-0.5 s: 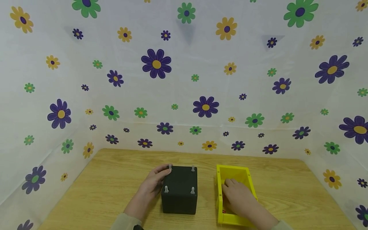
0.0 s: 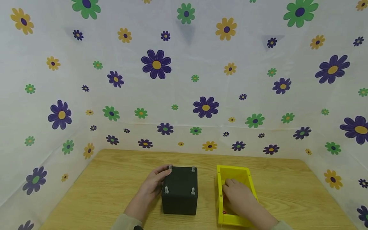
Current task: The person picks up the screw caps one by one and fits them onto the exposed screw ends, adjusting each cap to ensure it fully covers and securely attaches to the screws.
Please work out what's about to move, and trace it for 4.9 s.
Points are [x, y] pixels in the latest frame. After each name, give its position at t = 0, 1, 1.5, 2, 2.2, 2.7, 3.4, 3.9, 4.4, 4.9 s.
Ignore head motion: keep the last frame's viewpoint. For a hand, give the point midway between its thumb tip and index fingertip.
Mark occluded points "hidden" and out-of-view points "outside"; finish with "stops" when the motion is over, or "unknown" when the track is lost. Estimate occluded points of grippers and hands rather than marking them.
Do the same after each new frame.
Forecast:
right hand: [216, 190] [218, 182] [219, 180] [216, 178] [215, 177] [210, 172] [201, 167] [197, 165] [193, 163] [190, 162]

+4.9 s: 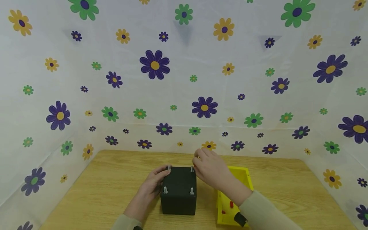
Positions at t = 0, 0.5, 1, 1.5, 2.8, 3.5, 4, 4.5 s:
right hand: [189, 162] [188, 161] [186, 161] [186, 163] [190, 163] [195, 167] [200, 168] [203, 168]

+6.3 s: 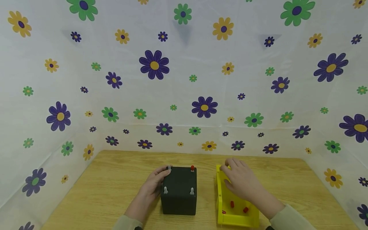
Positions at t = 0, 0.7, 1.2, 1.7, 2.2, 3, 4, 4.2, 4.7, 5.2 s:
right hand: [215, 172] [217, 175] [216, 178] [215, 179] [215, 180] [213, 181] stops

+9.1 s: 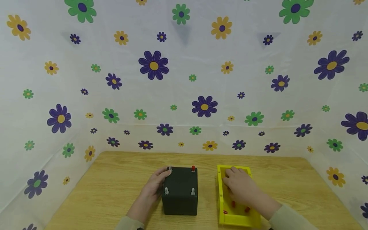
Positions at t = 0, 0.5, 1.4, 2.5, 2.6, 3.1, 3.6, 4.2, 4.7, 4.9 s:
small red screw cap: hidden hidden hidden hidden hidden [217, 186] [215, 187] [211, 187] [206, 188] [205, 188]
right hand: [218, 182] [219, 179] [218, 177] [211, 177] [211, 178] [208, 179] [206, 180] [203, 180] [199, 181] [197, 182]

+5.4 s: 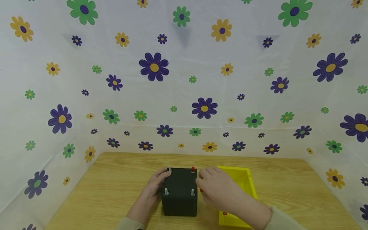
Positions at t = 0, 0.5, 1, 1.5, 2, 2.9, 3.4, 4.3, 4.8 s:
right hand: [194, 183] [193, 184] [191, 184] [190, 184] [190, 184] [189, 184] [187, 184] stops

